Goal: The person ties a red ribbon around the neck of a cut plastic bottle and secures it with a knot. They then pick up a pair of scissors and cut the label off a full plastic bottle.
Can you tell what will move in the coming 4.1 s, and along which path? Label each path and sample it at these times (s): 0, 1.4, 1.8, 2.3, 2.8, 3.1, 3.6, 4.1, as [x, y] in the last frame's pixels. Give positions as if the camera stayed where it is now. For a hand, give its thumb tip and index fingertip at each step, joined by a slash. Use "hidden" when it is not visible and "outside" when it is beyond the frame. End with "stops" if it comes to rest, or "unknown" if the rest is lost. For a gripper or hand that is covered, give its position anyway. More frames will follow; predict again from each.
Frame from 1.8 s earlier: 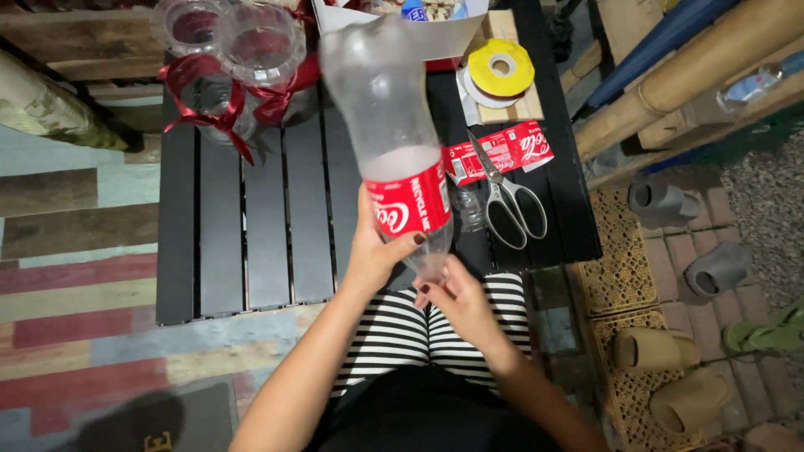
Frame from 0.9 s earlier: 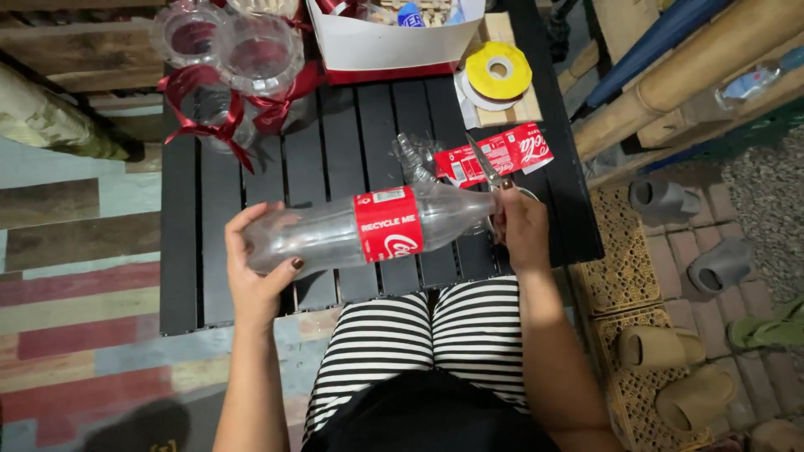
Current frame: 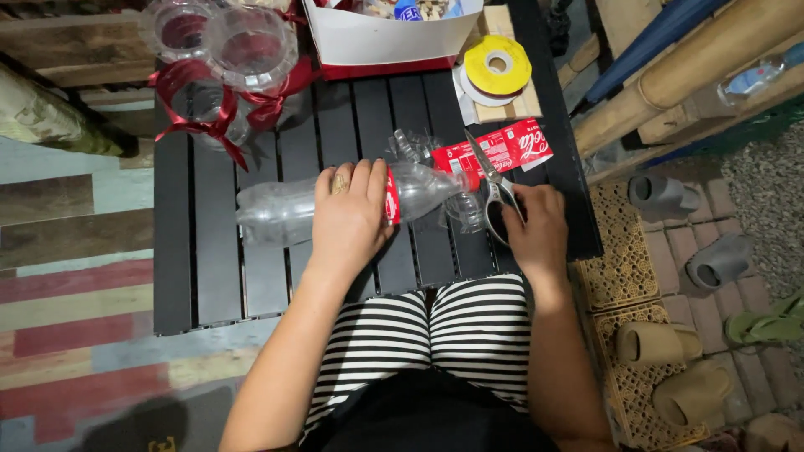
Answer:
clear plastic bottle with red cap: [352, 203] [373, 191] [374, 193] [374, 193] [374, 196] [375, 194] stops
silver scissors: [496, 186] [484, 248] [483, 231] [480, 222] [458, 222] [452, 225] [445, 241] [418, 242]
left hand: [388, 231]/[381, 159] [389, 228]/[386, 159] [391, 228]/[389, 157] [389, 229]/[389, 159] [378, 238]/[387, 158] [361, 229]/[381, 166] [375, 222]/[386, 167] [383, 186]/[390, 169]
right hand: [505, 210]/[512, 190] [488, 274]/[497, 226] [499, 257]/[493, 209] [496, 250]/[478, 207] [475, 245]/[467, 218] [467, 244]/[462, 225] [469, 264]/[459, 240] [424, 241]/[419, 225]

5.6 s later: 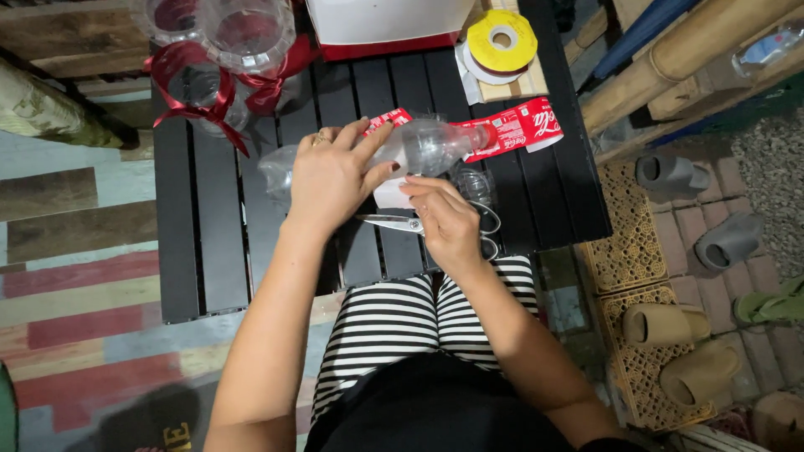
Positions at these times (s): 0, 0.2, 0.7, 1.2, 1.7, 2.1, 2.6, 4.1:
clear plastic bottle with red cap: [374, 158] [371, 147] [371, 146] [370, 150] [361, 140] [358, 147] [351, 155] [346, 130]
red Coca-Cola label with Recycle Me text: [393, 182] [387, 189] [383, 165] [384, 187] [381, 196] [390, 213] [537, 181] [483, 164]
left hand: [393, 164]/[388, 128] [383, 147]/[379, 115] [389, 172]/[386, 111] [384, 190]/[382, 118] [385, 160]/[374, 110] [379, 182]/[368, 118] [360, 187]/[363, 120] [344, 187]/[292, 117]
right hand: [416, 194]/[410, 207] [404, 211]/[395, 227] [420, 200]/[417, 209] [411, 213]/[406, 220] [408, 228]/[397, 238] [427, 242]/[416, 251] [626, 211]/[657, 216] [478, 122]/[461, 91]

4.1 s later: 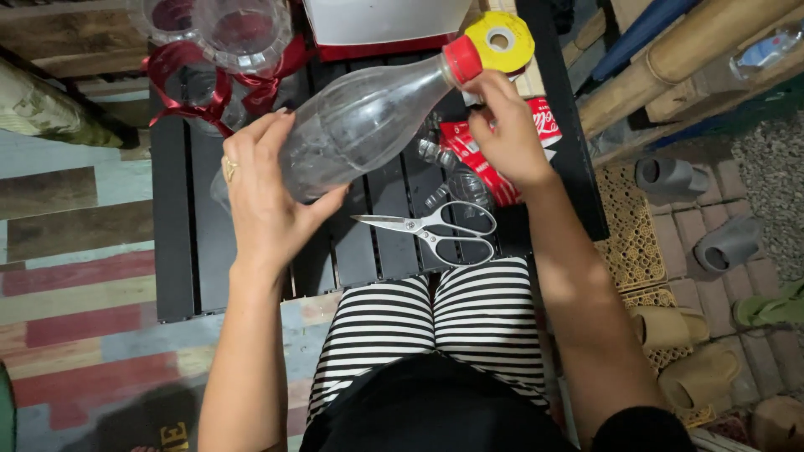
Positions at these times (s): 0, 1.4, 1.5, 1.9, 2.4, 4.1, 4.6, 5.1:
clear plastic bottle with red cap: [345, 128] [329, 148] [330, 149] [333, 153] [336, 157] [354, 172] [359, 160] [355, 167]
red Coca-Cola label with Recycle Me text: [484, 163] [468, 137] [520, 142] [520, 142] [520, 142] [535, 143] [527, 146] [527, 146]
crinkled clear plastic scrap: [433, 148] [433, 148] [435, 145] [441, 131] [463, 123] stops
curved clear plastic scrap: [464, 190] [464, 190] [464, 190] [464, 190] [451, 193] [493, 172] stops
left hand: [343, 185]/[291, 115] [327, 201]/[271, 140] [330, 201]/[275, 141] [330, 204]/[280, 142] [334, 206]/[290, 142] [360, 211]/[352, 147] [382, 193]/[369, 138] [393, 198]/[379, 129]
right hand: [478, 120]/[462, 89] [452, 114]/[449, 89] [407, 135]/[402, 123] [430, 139]/[419, 119] [442, 200]/[429, 186] [575, 136]/[544, 130] unknown

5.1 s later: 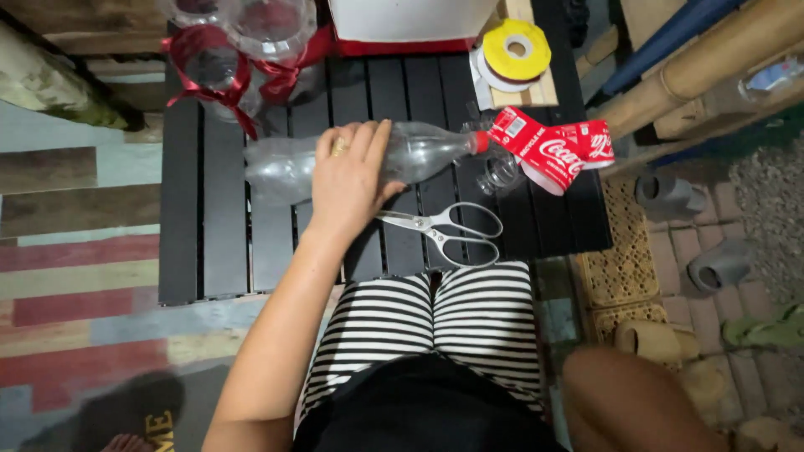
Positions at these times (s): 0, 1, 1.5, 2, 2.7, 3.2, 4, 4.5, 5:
silver scissors: [435, 226] [440, 242] [436, 265] [445, 266] [442, 265] [440, 262] [437, 252] [435, 251] [435, 263]
left hand: [398, 192]/[387, 123] [390, 174]/[375, 112] [394, 182]/[388, 139] [395, 183]/[389, 142] [396, 177]/[385, 130] [397, 174]/[390, 136] [389, 189]/[384, 130] [390, 185]/[389, 134] [385, 174]/[385, 125]
right hand: [712, 436]/[686, 399] [461, 268]/[453, 224] [439, 287]/[422, 257] [439, 276]/[422, 266] [435, 277]/[421, 267] [431, 277]/[419, 268] [449, 255]/[419, 264] [447, 260]/[418, 266] [444, 276]/[419, 301]

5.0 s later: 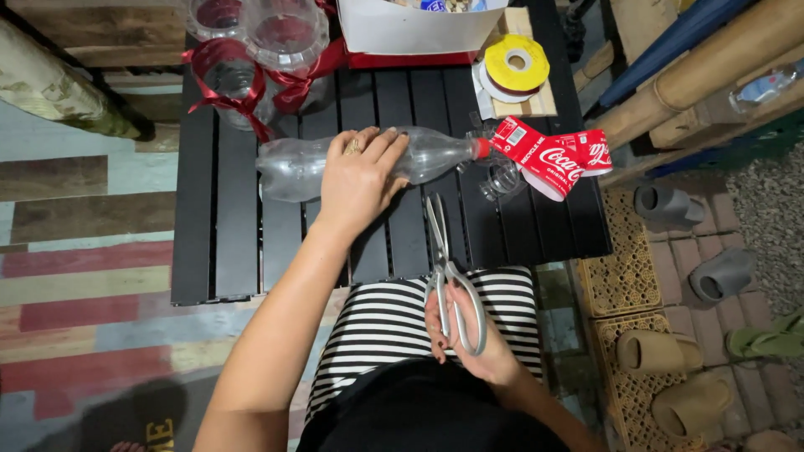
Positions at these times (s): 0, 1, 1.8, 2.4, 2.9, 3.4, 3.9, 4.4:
silver scissors: [446, 269] [447, 254] [441, 254] [443, 251] [452, 257] [448, 256] [448, 263] [473, 236]
left hand: [400, 181]/[403, 134] [409, 189]/[411, 155] [405, 187]/[407, 143] [408, 186]/[407, 149] [405, 200]/[403, 139] [406, 189]/[408, 144] [408, 190]/[412, 146] [398, 203]/[420, 152]
right hand: [454, 282]/[428, 306] [450, 262]/[429, 287] [448, 264]/[427, 290] [460, 258]/[429, 287] [470, 261]/[435, 290] [463, 263]/[433, 290] [454, 274]/[436, 298] [474, 261]/[461, 231]

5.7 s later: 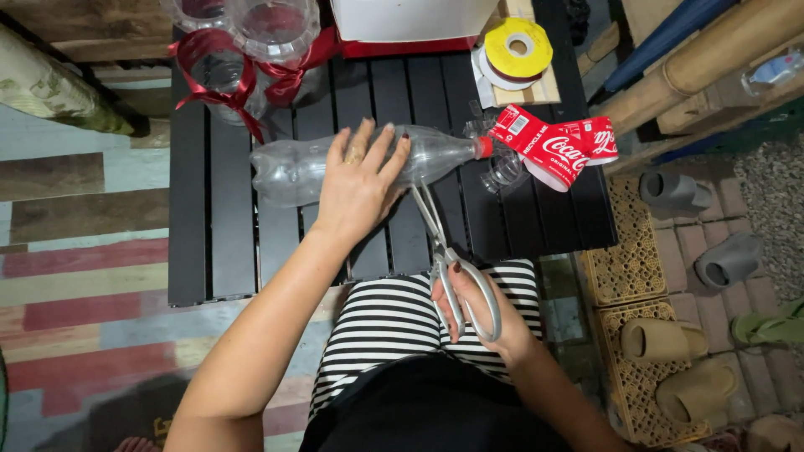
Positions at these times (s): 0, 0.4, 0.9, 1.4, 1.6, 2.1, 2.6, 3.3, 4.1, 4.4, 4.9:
silver scissors: [446, 257] [445, 255] [445, 258] [448, 254] [444, 252] [446, 253] [444, 252] [439, 250] [462, 260] [463, 253] [468, 232]
left hand: [400, 186]/[408, 141] [397, 198]/[399, 132] [403, 199]/[385, 129] [404, 190]/[395, 133] [404, 188]/[395, 131] [403, 193]/[394, 128] [403, 189]/[398, 131] [396, 196]/[397, 135] [397, 185]/[403, 134] [393, 166]/[405, 132] [393, 162]/[407, 131]
right hand: [456, 260]/[433, 296] [454, 259]/[434, 296] [455, 264]/[433, 295] [461, 254]/[434, 292] [458, 254]/[430, 288] [458, 256]/[431, 290] [460, 254]/[430, 290] [445, 256]/[424, 284] [477, 256]/[451, 300] [476, 242]/[457, 294] [477, 207]/[471, 280]

